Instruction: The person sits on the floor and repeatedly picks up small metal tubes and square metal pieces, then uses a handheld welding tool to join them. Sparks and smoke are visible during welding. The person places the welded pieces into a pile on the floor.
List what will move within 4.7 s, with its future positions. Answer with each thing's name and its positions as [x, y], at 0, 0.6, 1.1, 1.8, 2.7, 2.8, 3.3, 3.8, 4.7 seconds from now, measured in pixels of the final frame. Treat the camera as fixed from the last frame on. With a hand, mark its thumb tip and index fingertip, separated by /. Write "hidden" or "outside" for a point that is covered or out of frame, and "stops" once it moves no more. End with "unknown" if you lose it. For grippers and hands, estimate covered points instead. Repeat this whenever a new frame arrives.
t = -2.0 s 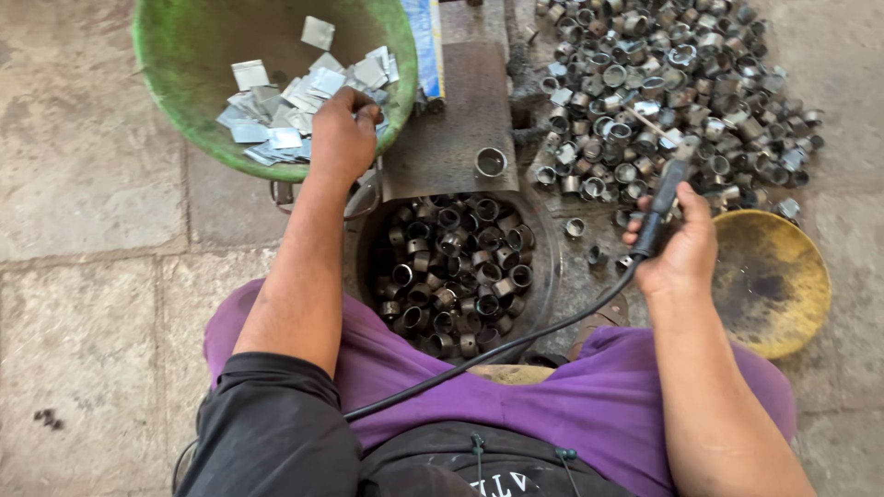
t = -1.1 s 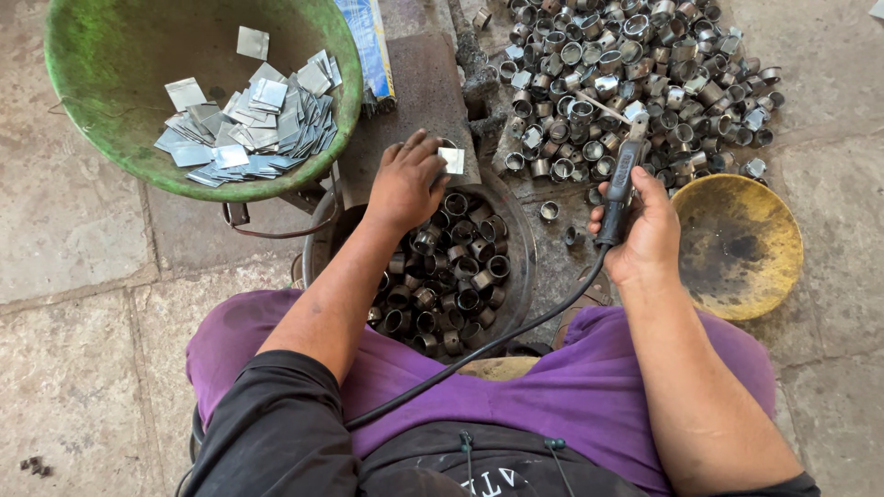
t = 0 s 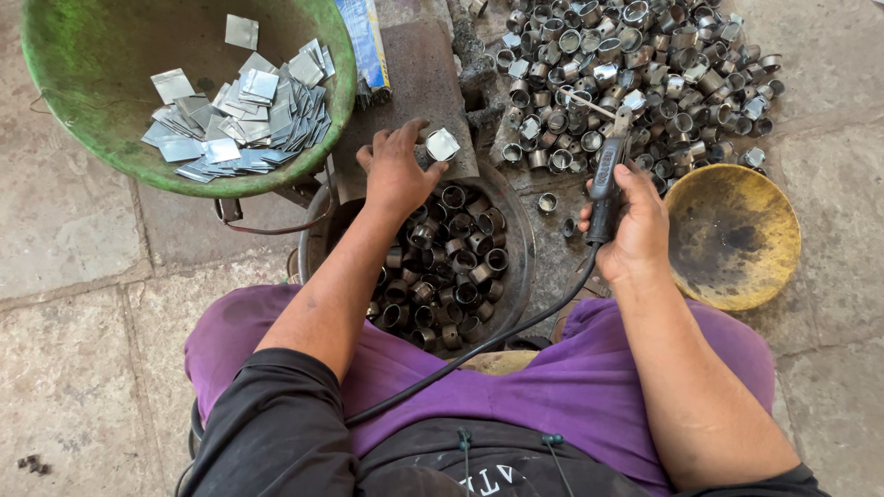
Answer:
black welding electrode holder: [608, 179] [544, 197] [528, 204] [532, 198] [502, 206] [502, 206] [500, 206] [569, 170] [618, 178]
left hand: [444, 169]/[424, 124] [443, 163]/[430, 134] [443, 168]/[431, 152] [443, 168]/[426, 153] [391, 97]/[375, 72] [391, 99]/[373, 74] [391, 98]/[370, 73] [421, 132]/[414, 84] [437, 170]/[419, 80]
right hand: [622, 170]/[612, 165] [511, 233]/[555, 174] [499, 242]/[533, 180] [501, 235]/[538, 176] [474, 242]/[506, 182] [474, 242]/[506, 182] [472, 241]/[500, 182] [569, 172]/[574, 148] [644, 169]/[617, 171]

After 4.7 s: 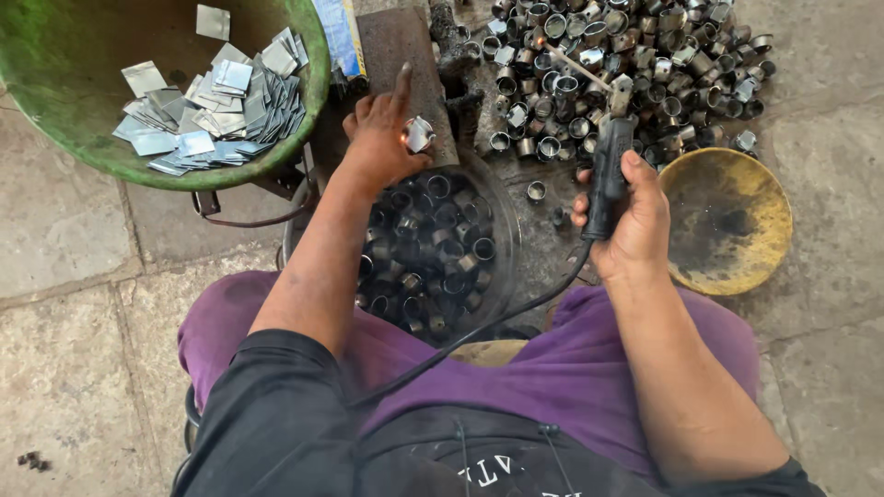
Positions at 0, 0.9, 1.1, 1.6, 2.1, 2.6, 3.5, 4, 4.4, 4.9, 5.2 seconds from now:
black welding electrode holder: [609, 166] [616, 168] [617, 169] [627, 165] [676, 158] [676, 150] [639, 148] [606, 161] [593, 163] [590, 167] [585, 171]
short metal tube: [417, 139] [421, 139] [421, 139] [405, 129] [566, 109] hidden hidden hidden hidden hidden hidden
square metal plate: [418, 133] [420, 133] [420, 133] [405, 123] [553, 104] hidden hidden hidden hidden hidden hidden
short metal tube: hidden hidden hidden hidden hidden hidden [465, 229] [418, 150] [429, 145] [429, 153] [429, 153]
left hand: [425, 160]/[404, 67] [393, 133]/[413, 64] [386, 145]/[433, 110] [412, 136]/[399, 121] [515, 153]/[500, 67] [472, 284]/[471, 257] [460, 225]/[460, 216] [413, 146]/[409, 131] [424, 142]/[418, 125] [280, 108]/[252, 90] [253, 117]/[210, 92]

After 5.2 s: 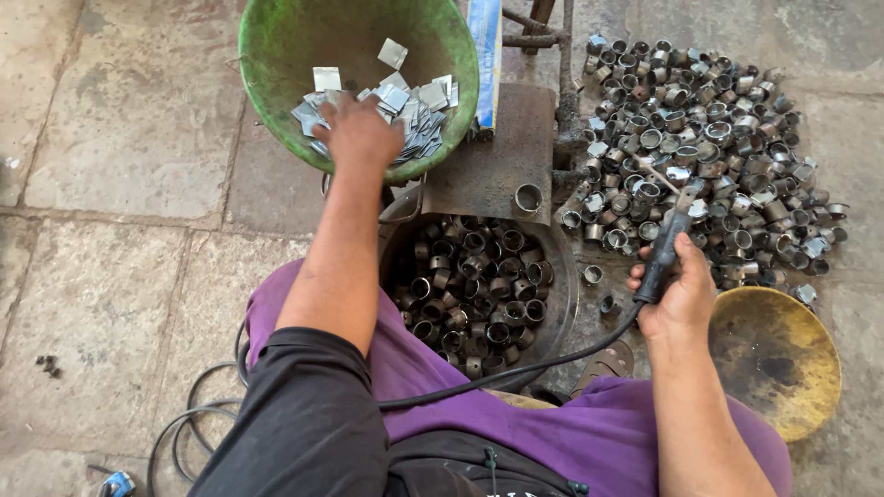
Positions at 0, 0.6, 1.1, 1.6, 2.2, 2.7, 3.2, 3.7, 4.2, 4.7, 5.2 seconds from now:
black welding electrode holder: [664, 251] [659, 246] [655, 254] [641, 250] [619, 251] [607, 255] [603, 256] [597, 257] [592, 256] [593, 258] [579, 249]
square metal plate: hidden hidden [381, 132] [528, 191] [527, 189] stops
left hand: [398, 129]/[371, 101] [345, 165]/[357, 142] [382, 160]/[382, 126] [517, 212]/[513, 180] [515, 211]/[513, 170] [517, 211]/[514, 172] [519, 210]/[516, 178] [520, 212]/[515, 194] [518, 211]/[518, 189] [511, 201]/[508, 168] [498, 142]/[490, 121]
right hand: [686, 238]/[666, 242] [679, 233]/[659, 237] [674, 241]/[658, 243] [640, 247]/[649, 234] [581, 274]/[628, 237] [568, 279]/[618, 236] [565, 281]/[613, 238] [561, 283]/[604, 239] [556, 282]/[600, 239] [561, 280]/[599, 239] [546, 273]/[588, 234]

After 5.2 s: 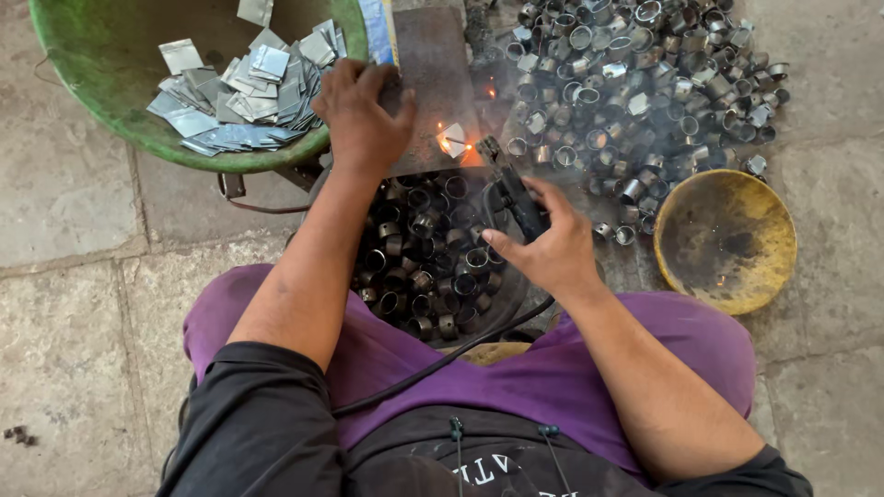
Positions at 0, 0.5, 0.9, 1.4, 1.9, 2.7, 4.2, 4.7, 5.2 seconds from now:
black welding electrode holder: [518, 200] [508, 201] [503, 200] [535, 173] [614, 187] [734, 184] [671, 179] [669, 177] [655, 172]
short metal tube: [453, 145] [453, 145] [453, 145] [453, 145] [460, 154] [671, 56] hidden hidden hidden
square metal plate: [453, 139] [453, 139] [453, 139] [453, 139] [461, 149] [671, 48] hidden hidden hidden
short metal tube: hidden hidden hidden hidden hidden hidden hidden [513, 241] [472, 136]
left hand: [408, 96]/[392, 72] [388, 80]/[372, 57] [389, 80]/[370, 53] [388, 81]/[348, 25] [453, 174]/[468, 110] [510, 237]/[509, 215] [458, 290]/[472, 279] [501, 254]/[503, 240] [467, 175]/[468, 156]
right hand: [488, 235]/[525, 181] [478, 236]/[514, 180] [475, 235]/[510, 181] [504, 213]/[550, 158] [636, 178]/[622, 173] [780, 190]/[734, 164] [706, 177]/[668, 170] [701, 173]/[668, 166] [680, 165]/[655, 165]

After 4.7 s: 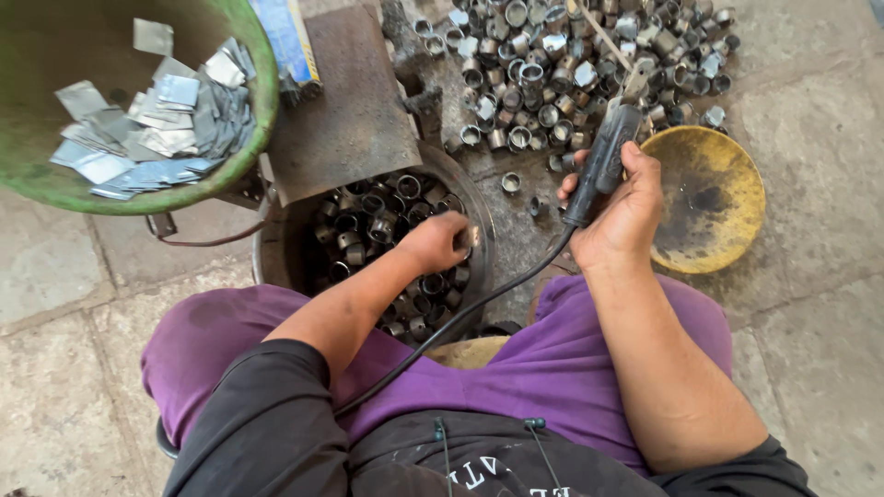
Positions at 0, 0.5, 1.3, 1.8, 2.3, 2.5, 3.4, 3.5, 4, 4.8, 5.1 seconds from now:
black welding electrode holder: [606, 156] [594, 152] [584, 159] [579, 155] [572, 161] [568, 162] [563, 162] [562, 162] [550, 170] [524, 171] [501, 193]
short metal tube: [467, 237] [393, 142] [388, 163] [388, 163] [388, 163] [388, 163] [388, 163] [388, 163] [388, 163] [389, 154] [389, 153]
square metal plate: hidden hidden hidden hidden hidden hidden hidden [206, 144] [393, 145] stops
left hand: [464, 250]/[464, 235] [410, 176]/[408, 157] [341, 152]/[333, 132] [227, 163]/[196, 146] [232, 166]/[206, 143] [229, 181]/[218, 163] [240, 171]/[206, 145] [246, 163]/[210, 124] [402, 161]/[382, 129] [399, 165]/[387, 147] [398, 164]/[388, 146]
right hand: [636, 148]/[605, 145] [615, 142]/[593, 144] [607, 142]/[581, 144] [600, 142]/[574, 143] [592, 146]/[567, 150] [589, 147]/[564, 148] [583, 148]/[564, 142] [580, 150]/[564, 140] [561, 163]/[555, 141] [501, 197]/[538, 147] [469, 232]/[508, 164]

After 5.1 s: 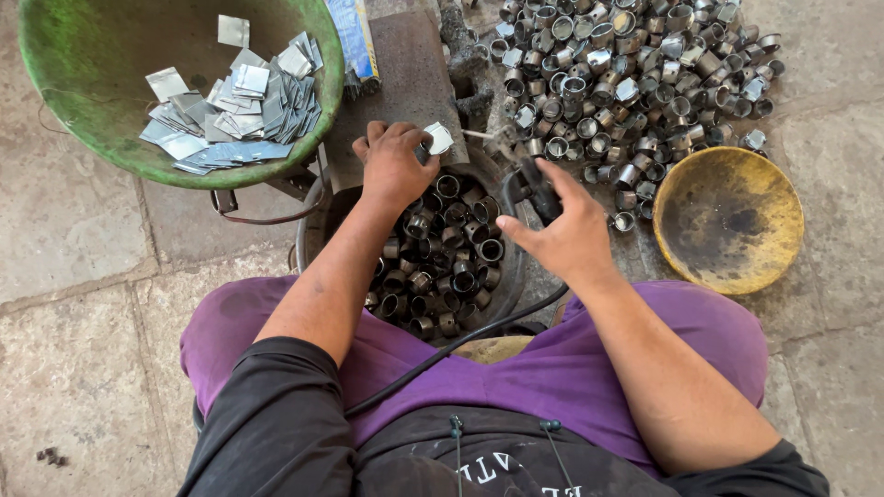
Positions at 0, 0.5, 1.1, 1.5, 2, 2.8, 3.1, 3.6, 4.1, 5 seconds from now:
black welding electrode holder: [535, 189] [515, 195] [509, 193] [509, 192] [519, 185] [491, 190] [485, 187] [583, 138] [600, 164] [651, 153]
short metal tube: [431, 146] [433, 147] [434, 146] [435, 144] [436, 143] [436, 143] [437, 143] [438, 144] [439, 145] [548, 115]
square metal plate: [437, 138] [439, 139] [437, 138] [436, 137] [434, 137] [434, 137] [436, 137] [437, 137] [439, 138] [549, 107]
left hand: [435, 160]/[426, 143] [438, 168]/[428, 144] [439, 166]/[427, 142] [431, 168]/[424, 149] [399, 110]/[381, 74] [386, 101]/[372, 67] [387, 98]/[369, 62] [388, 97]/[367, 48] [432, 164]/[446, 97] [500, 181]/[506, 136]
right hand: [501, 224]/[542, 163] [486, 234]/[521, 170] [484, 233]/[517, 172] [484, 232]/[517, 170] [486, 212]/[529, 155] [461, 227]/[492, 168] [458, 227]/[490, 168] [575, 151]/[590, 115] [614, 151]/[605, 153] [676, 147]/[651, 142]

